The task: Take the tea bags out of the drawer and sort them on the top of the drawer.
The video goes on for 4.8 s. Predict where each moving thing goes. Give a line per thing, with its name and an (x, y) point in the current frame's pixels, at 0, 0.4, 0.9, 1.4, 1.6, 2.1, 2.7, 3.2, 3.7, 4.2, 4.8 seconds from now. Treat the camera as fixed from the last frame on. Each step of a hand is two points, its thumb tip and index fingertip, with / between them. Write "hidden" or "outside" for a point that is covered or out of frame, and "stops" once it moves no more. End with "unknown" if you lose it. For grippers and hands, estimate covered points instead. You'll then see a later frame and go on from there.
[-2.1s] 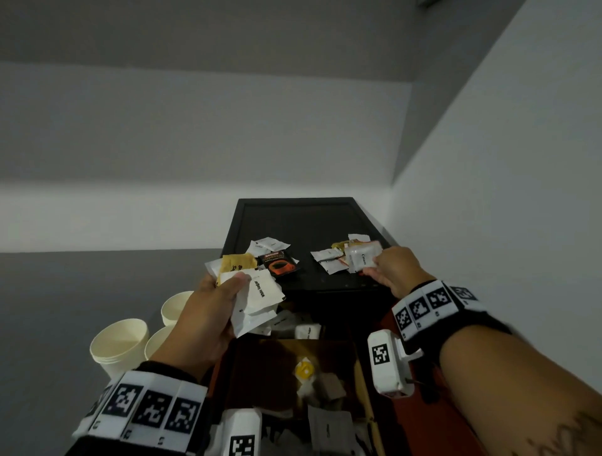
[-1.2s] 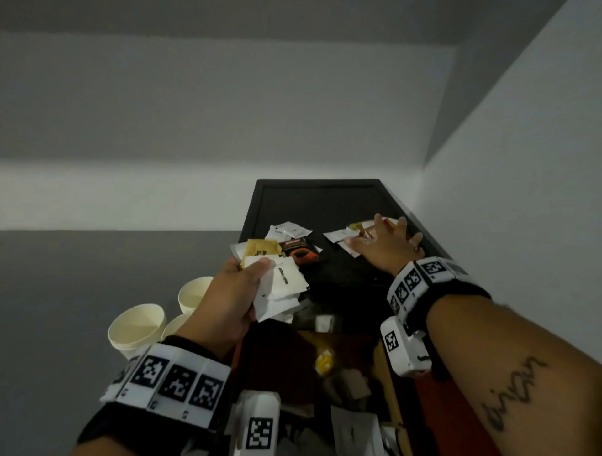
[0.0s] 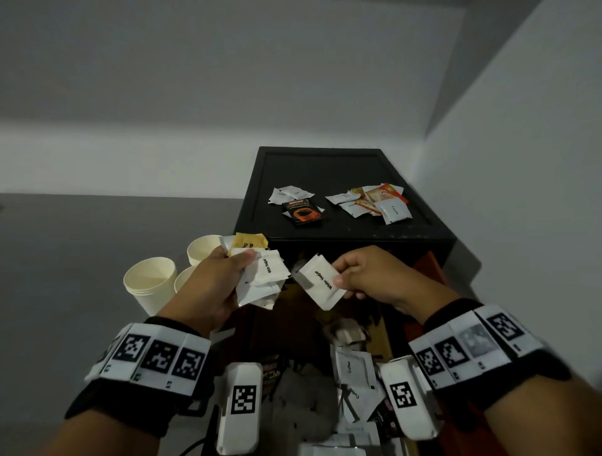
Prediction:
bunch of mixed sachets: (258, 271) (258, 274) (260, 281) (260, 256) (261, 253) (265, 253) (300, 263) (282, 268) (289, 267) (281, 263) (292, 268)
white sugar sachet: hidden hidden hidden hidden hidden hidden (321, 254) (315, 267) (300, 256) (341, 219) (346, 204)
yellow sugar sachet: (249, 242) (250, 242) (251, 248) (252, 232) (253, 229) (256, 229) (283, 227) (257, 234) (276, 231) (277, 237) (330, 229)
white coffee sachet: hidden hidden hidden hidden hidden hidden (305, 290) (284, 290) (295, 298) (287, 281) (292, 286)
left hand: (256, 250)/(263, 249) (255, 251)/(263, 249) (257, 259)/(260, 254) (261, 243)/(266, 245) (260, 240)/(263, 242) (264, 240)/(265, 240) (287, 240)/(290, 228) (271, 251)/(266, 239) (285, 247)/(282, 232) (275, 246)/(277, 235) (286, 249)/(288, 236)
right hand: (333, 279)/(324, 277) (354, 286)/(355, 271) (375, 309)/(355, 297) (373, 310)/(358, 299) (373, 313)/(356, 301) (377, 321)/(362, 307) (312, 256)/(305, 251) (311, 262)/(304, 259) (295, 250)/(290, 251) (344, 211)/(341, 212) (345, 198)/(342, 193)

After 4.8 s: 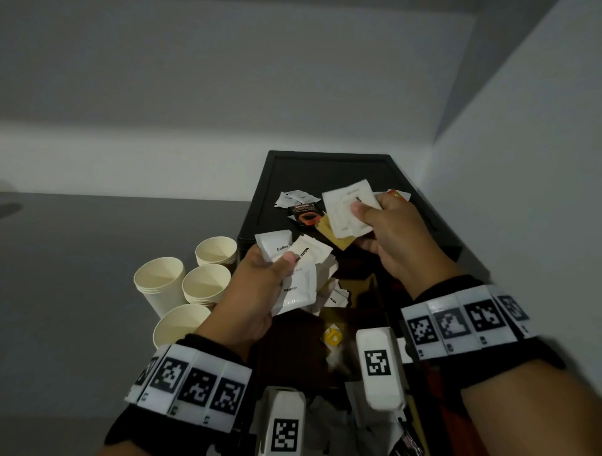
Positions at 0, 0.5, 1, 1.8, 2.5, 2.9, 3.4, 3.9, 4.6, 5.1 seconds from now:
bunch of mixed sachets: (296, 271) (281, 257) (278, 247) (248, 232) (278, 227) (268, 230) (284, 240) (303, 255) (291, 254) (297, 256)
white coffee sachet: (296, 289) (289, 274) (295, 271) (302, 204) (290, 205) (283, 205) stops
white sugar sachet: hidden hidden hidden hidden (277, 213) (337, 243) hidden hidden hidden hidden
left hand: (291, 252)/(294, 239) (274, 241)/(273, 234) (266, 236)/(261, 224) (235, 225)/(227, 217) (275, 223)/(271, 208) (264, 230)/(254, 210) (281, 239)/(280, 215) (291, 247)/(289, 220) (283, 253)/(277, 224) (321, 275)/(301, 231)
right hand: (350, 203)/(348, 198) (339, 274)/(343, 282) (304, 271)/(307, 270) (319, 203)/(315, 199) (285, 209)/(287, 214) (345, 236)/(338, 232) (326, 230)/(319, 235) (322, 248)/(324, 236) (334, 236)/(332, 226) (332, 241)/(337, 224)

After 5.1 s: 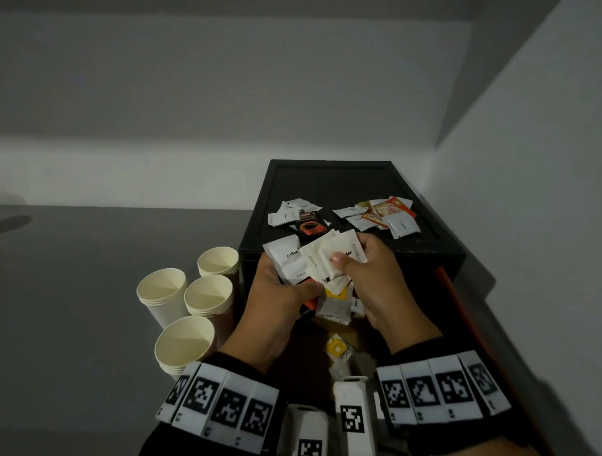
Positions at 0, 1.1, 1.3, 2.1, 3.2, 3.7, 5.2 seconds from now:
bunch of mixed sachets: (297, 267) (282, 266) (286, 265) (283, 264) (264, 254) (296, 253) (354, 281)
stack of white sugar sachets: (334, 255) (327, 258) (359, 236) (360, 247) (336, 291) (327, 299) (327, 299)
left hand: (322, 285)/(301, 241) (304, 270)/(283, 244) (302, 275)/(282, 243) (306, 281)/(282, 240) (272, 265)/(264, 230) (303, 272)/(297, 229) (266, 269)/(263, 249)
right hand: (332, 251)/(337, 234) (328, 248)/(328, 241) (360, 231)/(365, 222) (368, 236)/(365, 223) (342, 274)/(341, 279) (288, 226)/(289, 219) (337, 267)/(337, 267)

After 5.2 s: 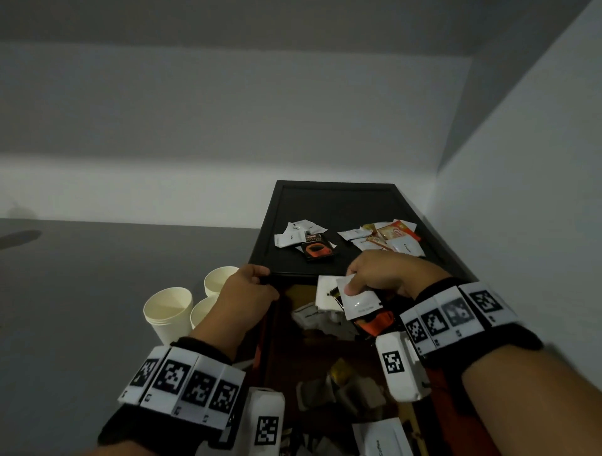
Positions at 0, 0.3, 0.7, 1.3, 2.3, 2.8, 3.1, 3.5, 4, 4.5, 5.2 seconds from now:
bunch of mixed sachets: (359, 304) (357, 327) (339, 264) (314, 224) stops
bunch of white sachets: hidden hidden hidden hidden outside outside outside outside (352, 286) (346, 298) (324, 299)
left hand: (273, 291)/(270, 271) (263, 312)/(272, 287) (268, 315)/(272, 287) (266, 315)/(273, 286) (267, 304)/(269, 285) (266, 303)/(267, 284) (266, 303)/(267, 284) (267, 312)/(269, 289) (365, 264)/(354, 257) (363, 315)/(355, 267) (339, 306)/(333, 268)
right hand: (343, 290)/(343, 290) (350, 315)/(349, 312) (336, 246)/(334, 251) (352, 244)/(351, 240) outside unknown

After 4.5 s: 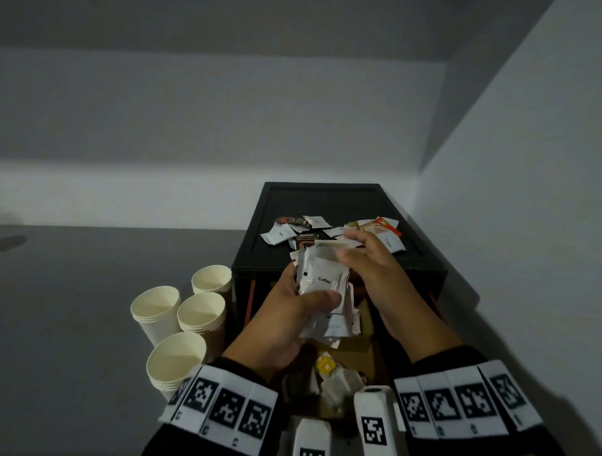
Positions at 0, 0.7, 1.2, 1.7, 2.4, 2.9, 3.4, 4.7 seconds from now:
bunch of white sachets: (325, 288) (306, 290) (298, 285) (280, 273) (283, 259) (278, 252) (276, 257) (280, 261)
white creamer sachet: hidden hidden (340, 255) (352, 300) (354, 232) (370, 246) stops
few white sugar sachets: hidden hidden hidden hidden hidden hidden (295, 262) (314, 285)
left hand: (340, 302)/(334, 259) (320, 297)/(314, 261) (313, 293)/(305, 259) (288, 267)/(277, 251) (287, 254)/(279, 236) (285, 250)/(282, 240) (277, 250)/(279, 243) (294, 263)/(295, 246)
right hand: (336, 245)/(334, 231) (312, 271)/(323, 251) (334, 240)/(330, 239) (326, 277)/(326, 271) (359, 231)/(361, 226) (271, 256)/(287, 238) (290, 270)/(295, 247) (311, 287)/(309, 279)

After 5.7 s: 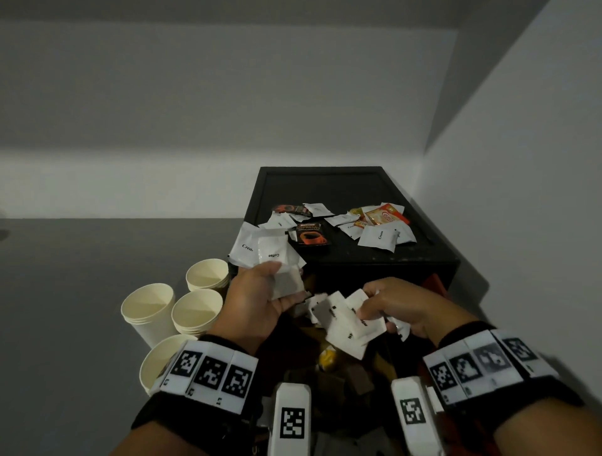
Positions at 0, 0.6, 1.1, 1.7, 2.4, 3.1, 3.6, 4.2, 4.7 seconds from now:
bunch of white sachets: (268, 257) (280, 265) (291, 269) (276, 273) (276, 268) (292, 282) (293, 276) (272, 255) (276, 254)
few white sugar sachets: (350, 322) (331, 311) stops
white coffee sachet: (273, 251) (286, 260) (311, 260) (330, 230) (301, 212) (275, 214) stops
white creamer sachet: (246, 245) (260, 250) (277, 255) (263, 256) (264, 251) (282, 259) (371, 219) (362, 236) hidden
translucent tea bag: (287, 282) (291, 294) (294, 301) (286, 300) (286, 295) (295, 304) (293, 295) (315, 326) (330, 358)
white coffee sachet: hidden hidden hidden hidden hidden hidden hidden (276, 253) (321, 226)
left hand: (282, 264)/(277, 256) (290, 275)/(292, 267) (308, 279)/(309, 260) (289, 281)/(286, 273) (287, 275)/(285, 262) (298, 287)/(298, 269) (297, 274)/(295, 268) (272, 252)/(274, 237) (270, 249)/(281, 236)
right hand: (361, 317)/(359, 313) (320, 279)/(318, 292) (314, 256)/(324, 260) (332, 227)/(325, 225) (307, 205)/(313, 212) (277, 247)/(273, 237) (362, 218)/(368, 217) (313, 301)/(310, 266) (332, 225)/(331, 226)

